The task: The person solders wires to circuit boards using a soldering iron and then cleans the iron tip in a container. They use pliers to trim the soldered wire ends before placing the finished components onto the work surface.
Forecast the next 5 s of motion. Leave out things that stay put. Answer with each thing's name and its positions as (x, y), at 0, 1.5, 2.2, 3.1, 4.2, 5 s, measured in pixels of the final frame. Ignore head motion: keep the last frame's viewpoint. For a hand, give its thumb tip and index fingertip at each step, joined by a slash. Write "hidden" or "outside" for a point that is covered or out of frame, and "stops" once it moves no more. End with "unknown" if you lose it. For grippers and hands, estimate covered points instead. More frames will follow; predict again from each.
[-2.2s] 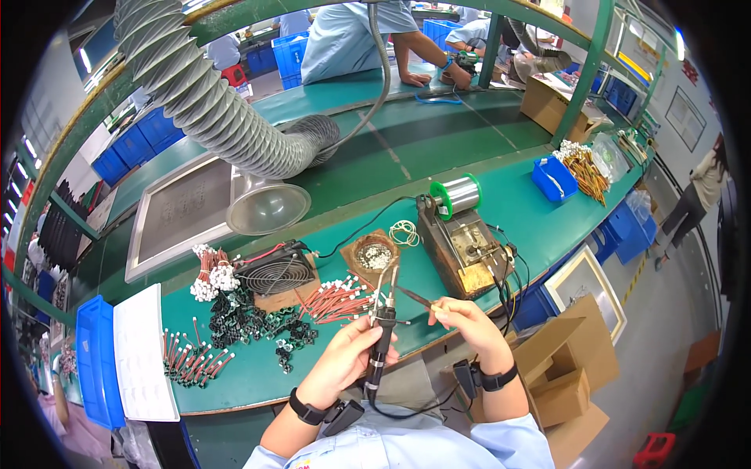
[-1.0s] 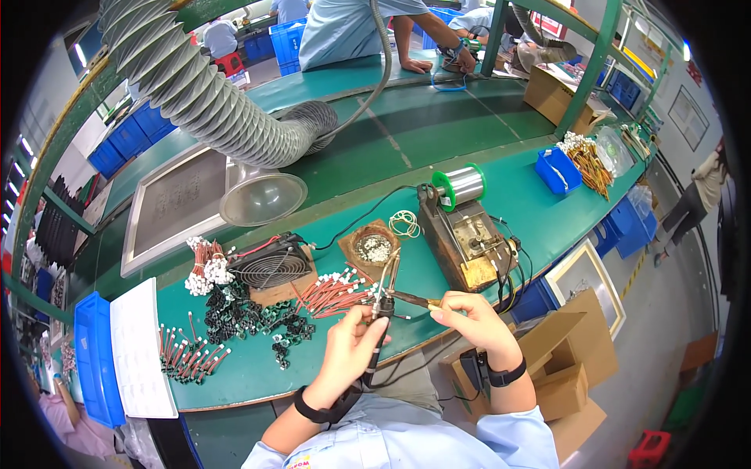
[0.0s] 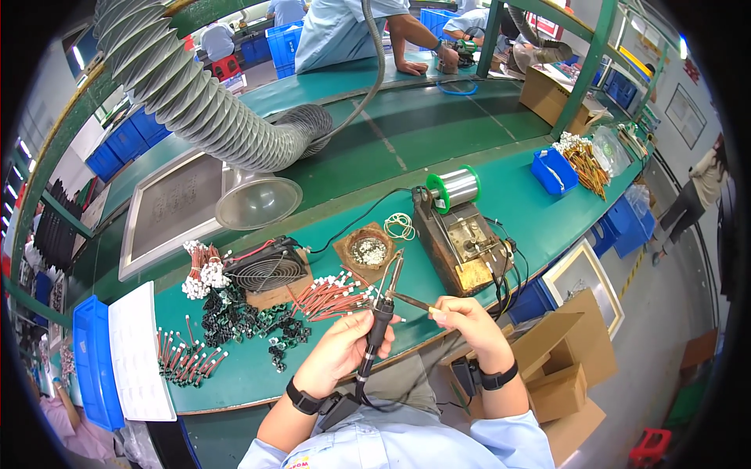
black-handled soldering iron: (378, 328) (378, 326) (375, 327) (352, 331) (344, 333) (348, 336)
yellow-handled pliers: (429, 308) (424, 310) (423, 306) (400, 274) (398, 265) (481, 259)
metal soldering iron sleeve: (394, 278) (396, 278) (392, 279) (362, 253) (373, 252) hidden
left hand: (374, 320)/(389, 321) (376, 320)/(388, 317) (369, 317)/(384, 319) (347, 324)/(357, 324) stops
right hand: (432, 317)/(441, 328) (430, 320)/(438, 329) (429, 312)/(432, 326) (403, 281)/(418, 300) (400, 271)/(413, 284) (469, 274)/(479, 289)

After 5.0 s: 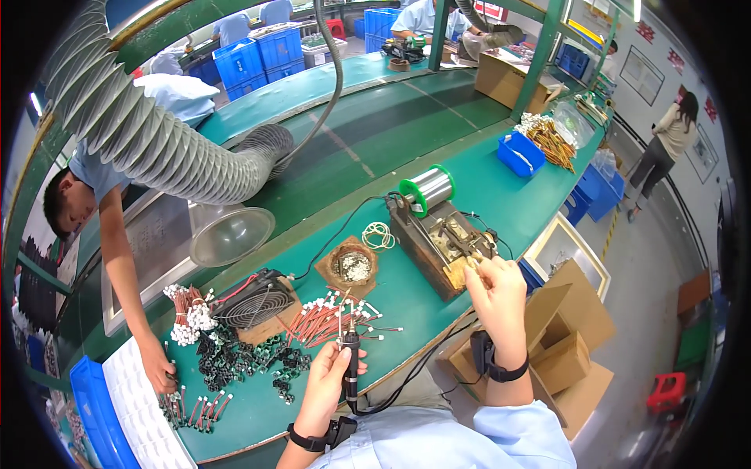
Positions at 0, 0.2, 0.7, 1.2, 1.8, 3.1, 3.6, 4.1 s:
black-handled soldering iron: (351, 355) (347, 357) (337, 361) (324, 366) (347, 363) (359, 367) (359, 370) (360, 363)
yellow-handled pliers: (471, 257) (470, 260) (463, 260) (409, 310) (417, 298) (408, 320) (409, 325) (408, 332)
slim soldering tip: hidden hidden hidden hidden (381, 286) (364, 307) (365, 314) (366, 322)
right hand: (461, 274)/(473, 285) (471, 270)/(482, 276) (465, 273)/(474, 272) (417, 327)/(429, 323) (419, 318)/(432, 321) (424, 332)/(443, 334) (423, 341)/(440, 342) (422, 350)/(444, 349)

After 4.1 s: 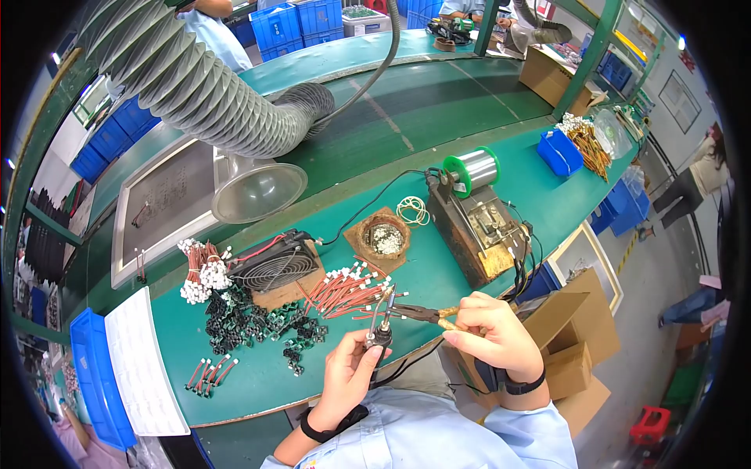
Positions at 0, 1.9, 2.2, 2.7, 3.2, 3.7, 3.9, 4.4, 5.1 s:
black-handled soldering iron: (379, 342) hidden hidden (361, 337) (375, 331) (378, 332) (377, 334) (379, 339) (376, 344)
yellow-handled pliers: (437, 317) (388, 234) (384, 230) (433, 238) (451, 249) (451, 254) (451, 254) (440, 296) (430, 309)
metal soldering iron sleeve: hidden hidden hidden (394, 222) (406, 241) (407, 252) (405, 254) (399, 288) (388, 292)
slim soldering tip: (391, 300) hidden hidden (366, 283) (389, 278) (392, 281) (393, 281) hidden hidden
right hand: (449, 337)/(471, 339) (390, 231)/(405, 232) (387, 232)/(403, 233) (441, 248)/(451, 266) (467, 264)/(481, 273) (468, 270)/(483, 274) (471, 269)/(484, 271) (466, 316)/(481, 309) (449, 333)/(461, 328)

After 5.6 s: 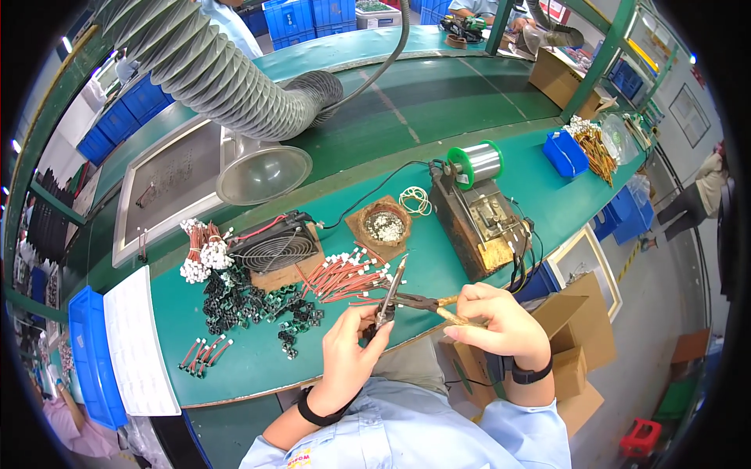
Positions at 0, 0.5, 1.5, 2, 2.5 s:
black-handled soldering iron: (381, 321) (381, 332) (398, 331) (397, 321) (403, 315)
yellow-handled pliers: (437, 305) (440, 304) (452, 306) (466, 302) (455, 303)
metal soldering iron sleeve: (395, 283) (398, 279) (417, 280) (410, 271) (415, 279)
left hand: (379, 321)/(379, 311) (370, 322)/(397, 330) (388, 317)/(412, 327) (395, 311)/(408, 311) (405, 317)/(407, 312)
right hand: (455, 333)/(471, 329) (461, 324)/(471, 327) (472, 327)/(478, 327) (481, 327)/(489, 325) (473, 327)/(481, 324)

